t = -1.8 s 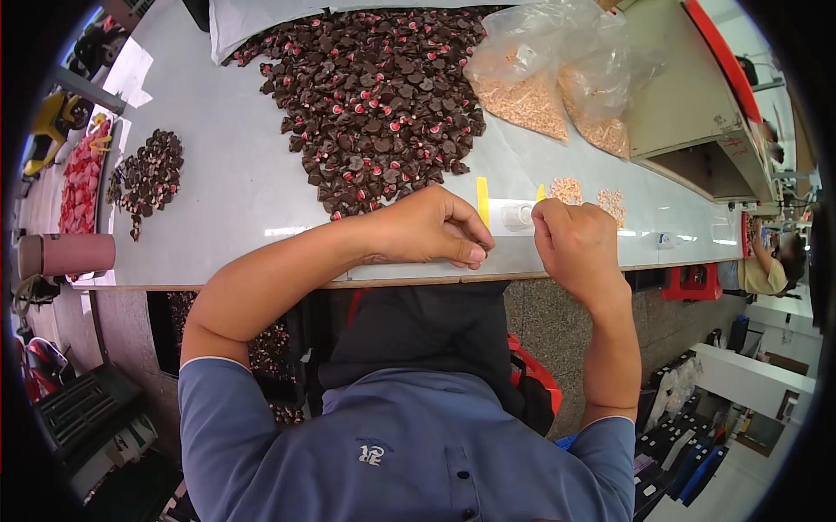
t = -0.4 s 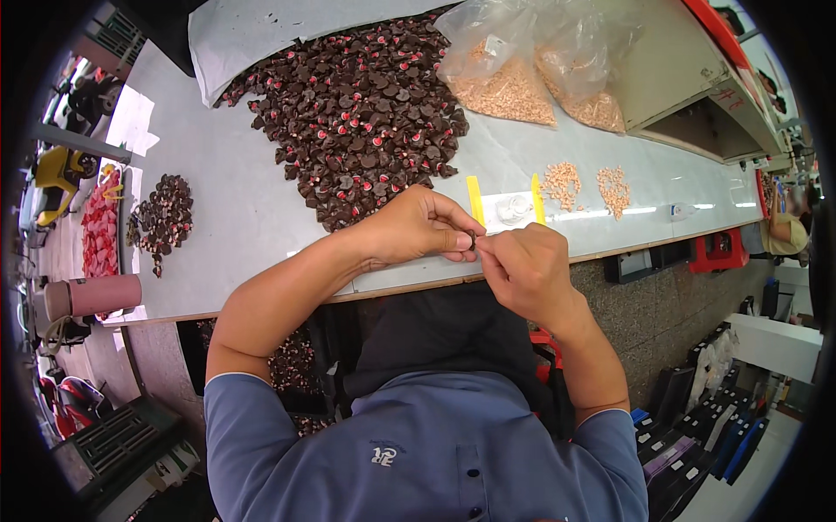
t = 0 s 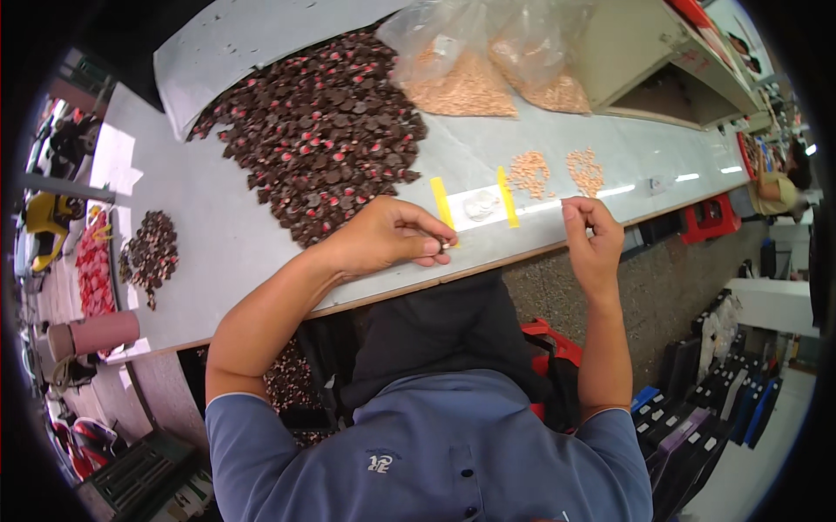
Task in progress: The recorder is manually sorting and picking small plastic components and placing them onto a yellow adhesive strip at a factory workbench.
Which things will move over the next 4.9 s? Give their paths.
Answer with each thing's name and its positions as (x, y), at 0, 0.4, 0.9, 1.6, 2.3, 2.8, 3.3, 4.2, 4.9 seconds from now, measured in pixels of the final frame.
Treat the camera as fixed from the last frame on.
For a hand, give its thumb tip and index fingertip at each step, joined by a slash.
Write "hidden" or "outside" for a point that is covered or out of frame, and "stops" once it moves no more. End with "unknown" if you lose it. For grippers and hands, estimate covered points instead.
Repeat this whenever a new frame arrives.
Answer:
tiny peach plastic insert: hidden (594, 199) (592, 199) (532, 224) (449, 236) (448, 245) (475, 228) (485, 214) (448, 240)
right hand: (567, 208)/(566, 207) (599, 203)/(602, 200) (594, 200)/(599, 202) (537, 226)/(542, 221) (463, 238)/(462, 228) (457, 248)/(459, 242) (485, 229)/(487, 226) (494, 214)/(497, 214) (461, 234)/(463, 230)

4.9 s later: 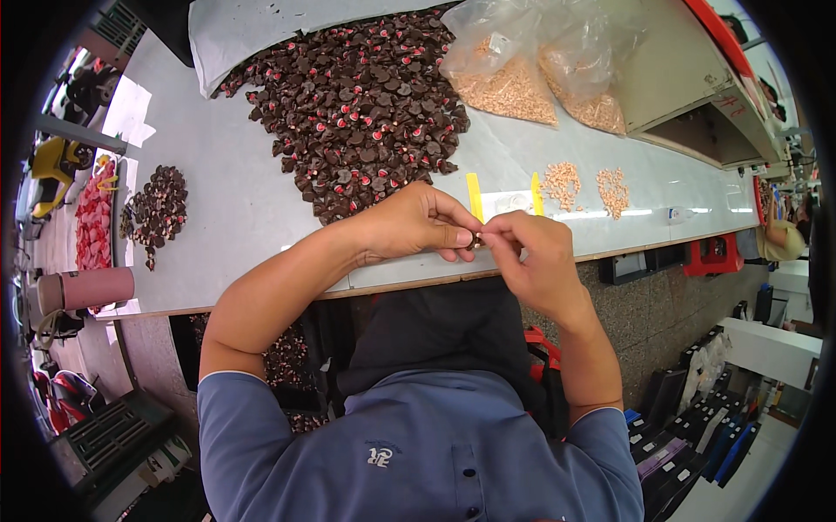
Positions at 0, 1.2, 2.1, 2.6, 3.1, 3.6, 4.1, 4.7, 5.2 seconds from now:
dark brown plastic piece: (475, 241) (462, 245) (186, 216) (189, 219) stops
left hand: (472, 238)/(482, 234) (458, 243)/(466, 238) (196, 213)/(183, 196) (243, 206)/(226, 188) (339, 236)/(326, 226) (342, 244)/(333, 236) (439, 265)/(453, 253) (454, 264)/(466, 255) (462, 257)/(472, 253)
right hand: (492, 233)/(495, 230) (734, 446)/(696, 473) (764, 391)/(737, 424) (755, 404)/(735, 427) (692, 282)/(673, 308) (626, 218)/(611, 228) (574, 204)/(580, 195) (552, 199)/(555, 197) (554, 211)/(558, 213)

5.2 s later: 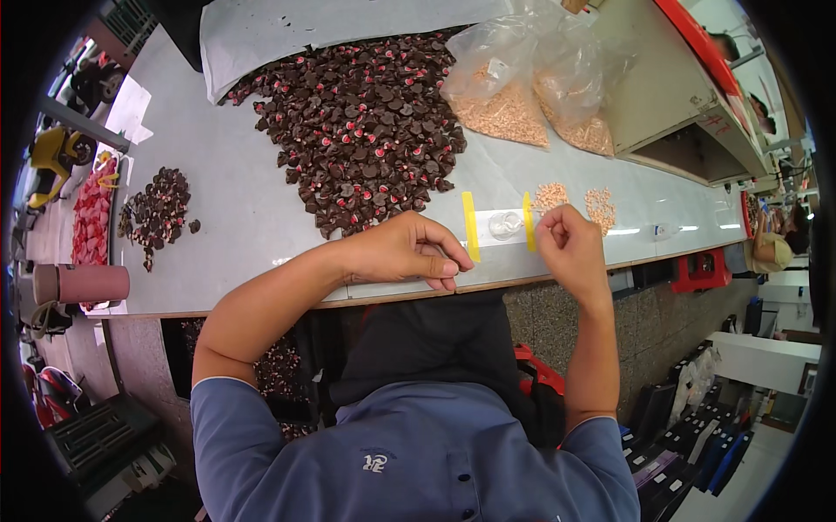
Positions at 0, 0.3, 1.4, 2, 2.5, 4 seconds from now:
dark brown plastic piece: hidden hidden hidden hidden (465, 254) (450, 261)
tiny peach plastic insert: (538, 227) (464, 268) (515, 240) (520, 218) (475, 256) hidden
left hand: (457, 272)/(466, 268) (461, 271)/(461, 274) (458, 278)/(467, 271) (463, 268)/(472, 260) (458, 256)/(467, 247) (449, 261)/(459, 254)
right hand: (544, 229)/(547, 231) (470, 266)/(476, 266) (527, 245)/(528, 239) (530, 226)/(536, 224) (487, 258)/(488, 254) (594, 229)/(600, 232)

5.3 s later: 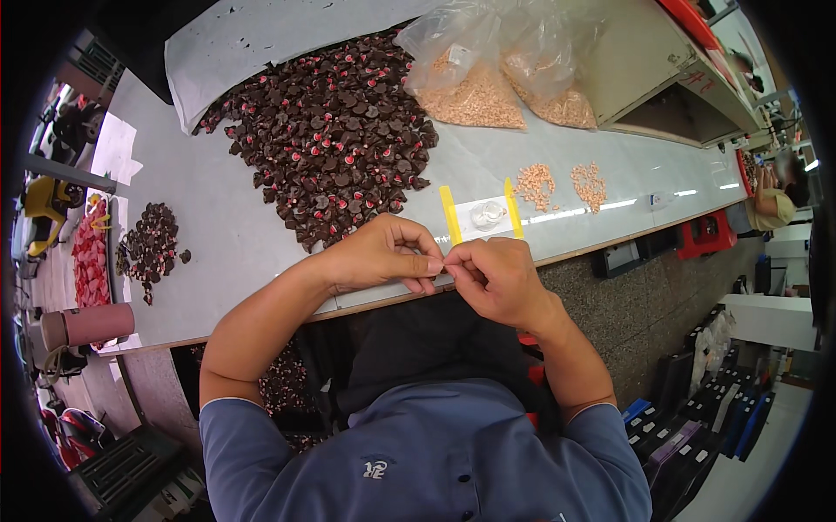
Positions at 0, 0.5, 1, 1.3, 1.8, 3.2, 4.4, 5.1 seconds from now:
tiny peach plastic insert: (445, 264) (502, 216) (498, 211) (470, 244) (447, 251) hidden hidden hidden
left hand: (439, 265)/(440, 266) (443, 263)/(448, 259) (443, 260)/(453, 252) (441, 252)/(452, 246) (442, 251)/(451, 246) (211, 202)/(200, 183) (260, 208)/(260, 191) (447, 268)/(455, 257)
right hand: (454, 263)/(457, 261) (514, 221)/(512, 216) (508, 214)/(510, 213) (480, 245)/(481, 243) (458, 252)/(460, 245) (553, 204)/(556, 200) (560, 199)/(558, 192) (538, 206)/(542, 204)

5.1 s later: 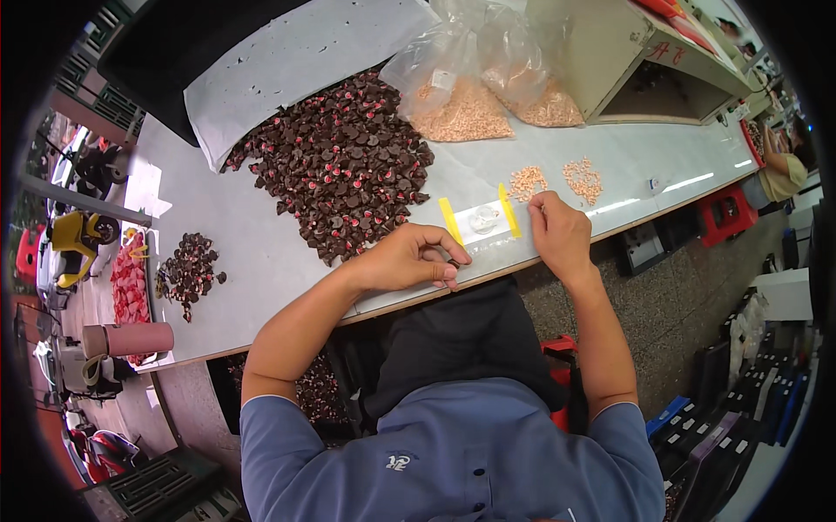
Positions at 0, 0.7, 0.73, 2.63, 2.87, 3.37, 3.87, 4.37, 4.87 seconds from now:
dark brown plastic piece: (455, 266) hidden hidden (464, 257) (464, 254) (460, 247) (457, 249) (460, 256) (458, 256)
tiny peach plastic insert: (530, 204) (464, 265) (465, 263) (495, 218) (493, 218) (467, 246) (459, 248) hidden hidden
left hand: (453, 272)/(461, 262) (459, 272)/(463, 271) (459, 271)/(463, 270) (461, 259)/(468, 250) (460, 255)/(470, 245) (458, 250)/(466, 241) (455, 251)/(463, 242) (454, 254)/(461, 246) (454, 257)/(460, 249)
right hand: (535, 207)/(538, 205) (470, 265)/(474, 248) (470, 264)/(474, 247) (508, 220)/(508, 218) (506, 220)/(505, 218) (481, 247)/(481, 245) (474, 251)/(472, 252) (596, 200)/(596, 197) (587, 205)/(596, 207)

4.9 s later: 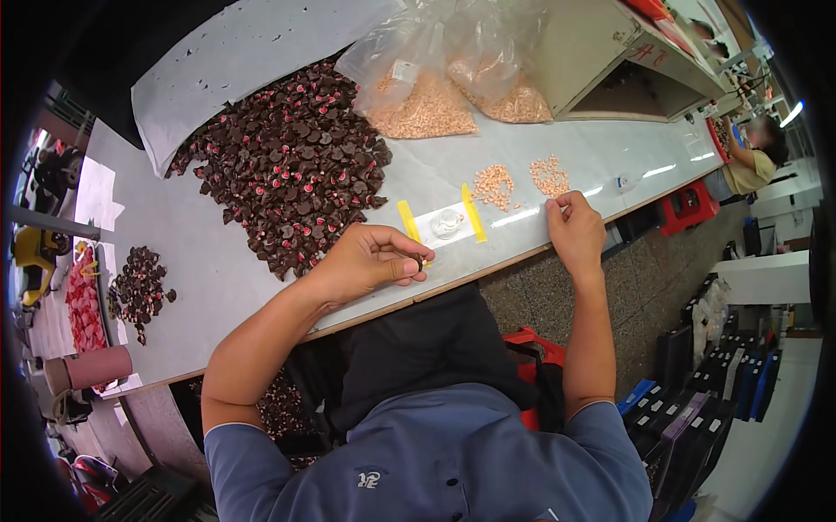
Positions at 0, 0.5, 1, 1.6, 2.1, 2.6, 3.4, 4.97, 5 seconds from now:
dark brown plastic piece: (419, 262) (422, 276) (425, 274) (429, 272) (427, 264) (425, 256) (416, 266) (163, 254) (163, 254)
tiny peach plastic insert: (550, 200) (451, 255) (426, 270) (457, 233) (455, 218) (429, 251) hidden hidden hidden
left hand: (415, 263)/(421, 254) (420, 276)/(425, 269) (423, 275)/(422, 279) (425, 274)/(429, 271) (423, 264)/(432, 254) (418, 254)/(430, 248) (414, 263)/(423, 260) (208, 221)/(199, 216) (222, 212)/(216, 212)
right hand: (553, 203)/(562, 205) (457, 256)/(462, 252) (432, 271)/(438, 268) (464, 236)/(468, 234) (469, 221)/(470, 220) (440, 252)/(443, 248) (423, 257)/(434, 237) (511, 205)/(510, 204) (511, 205)/(510, 204)

